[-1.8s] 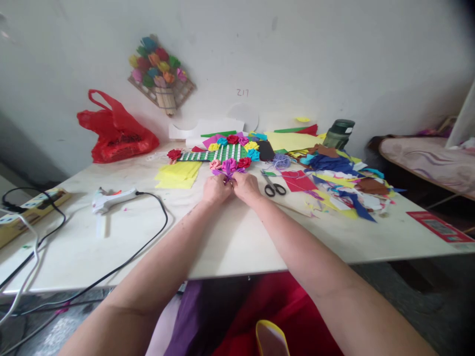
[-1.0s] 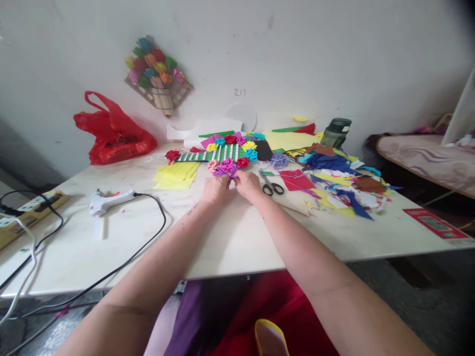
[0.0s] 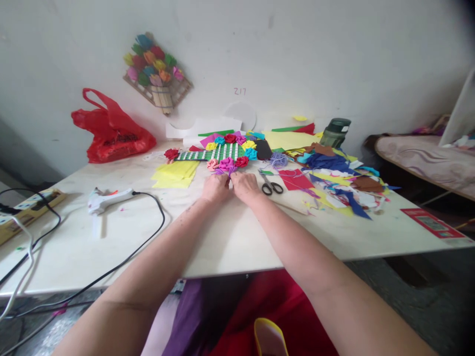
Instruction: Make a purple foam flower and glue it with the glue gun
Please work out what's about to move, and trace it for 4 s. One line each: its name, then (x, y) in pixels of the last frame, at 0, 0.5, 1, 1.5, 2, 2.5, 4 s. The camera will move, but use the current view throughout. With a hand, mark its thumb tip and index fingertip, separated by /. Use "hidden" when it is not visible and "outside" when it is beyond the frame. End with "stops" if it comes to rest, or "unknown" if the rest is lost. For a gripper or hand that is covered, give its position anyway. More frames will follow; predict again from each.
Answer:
purple foam flower: (226, 170) (227, 172) (227, 172) (227, 171) (228, 177) (230, 183) (229, 181)
right hand: (234, 182)/(231, 180) (233, 179)/(231, 179) (233, 179)/(231, 181) (232, 179)/(232, 180) (244, 166)/(242, 162) (236, 181)/(234, 174) (231, 181)/(229, 182)

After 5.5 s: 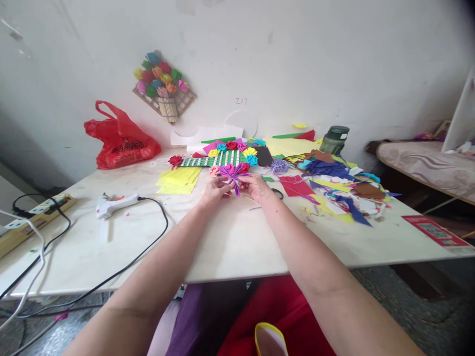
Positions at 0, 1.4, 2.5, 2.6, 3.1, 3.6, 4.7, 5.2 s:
purple foam flower: (234, 178) (229, 184) stops

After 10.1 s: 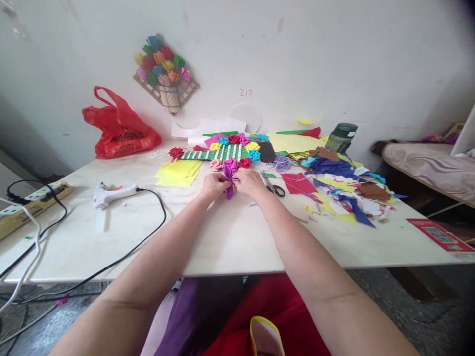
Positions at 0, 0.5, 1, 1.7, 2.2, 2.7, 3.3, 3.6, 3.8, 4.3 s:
left hand: (230, 184)/(229, 184) (231, 181)/(228, 182) (229, 181)/(228, 180) (231, 183)/(229, 181) (231, 183)/(229, 183) (226, 178)/(226, 174) (230, 178)/(229, 174) (232, 181)/(232, 175) (227, 177)/(232, 174) (227, 173)/(228, 168)
right hand: (235, 180)/(232, 181) (233, 179)/(232, 181) (233, 178)/(230, 179) (233, 182)/(231, 179) (231, 182)/(229, 181) (239, 173)/(236, 165) (237, 170)/(236, 172) (240, 173)/(238, 169) (241, 173)/(239, 168) (243, 172)/(241, 163)

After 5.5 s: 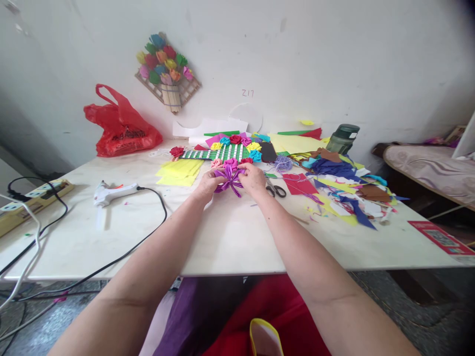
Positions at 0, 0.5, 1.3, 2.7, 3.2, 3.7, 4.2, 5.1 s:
left hand: (229, 180)/(230, 174) (229, 178)/(229, 177) (229, 178)/(230, 178) (231, 179)/(230, 178) (231, 180)/(231, 179) (232, 182)/(232, 182) stops
right hand: (242, 175)/(237, 168) (241, 176)/(236, 170) (237, 174)/(234, 176) (234, 178)/(235, 178) (238, 179)/(235, 179) (238, 181)/(236, 183) (238, 182)/(233, 180) (237, 183)/(236, 185)

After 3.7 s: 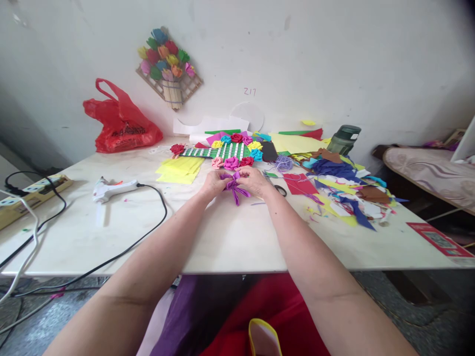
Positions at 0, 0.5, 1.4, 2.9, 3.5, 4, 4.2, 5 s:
purple foam flower: (234, 184) (235, 185) (234, 186) (234, 181) (234, 181) (231, 175) (231, 175) (226, 180)
left hand: (233, 180)/(233, 180) (234, 183)/(233, 181) (235, 183)/(234, 183) (232, 183)/(233, 181) (232, 183)/(234, 180) (235, 178)/(231, 175) (236, 179)/(232, 176) (232, 171)/(231, 175)
right hand: (238, 180)/(237, 182) (239, 181)/(234, 179) (238, 182)/(236, 184) (239, 176)/(238, 178) (237, 179)/(236, 179) (238, 173)/(236, 175) (237, 170)/(236, 174) (235, 175)/(232, 178)

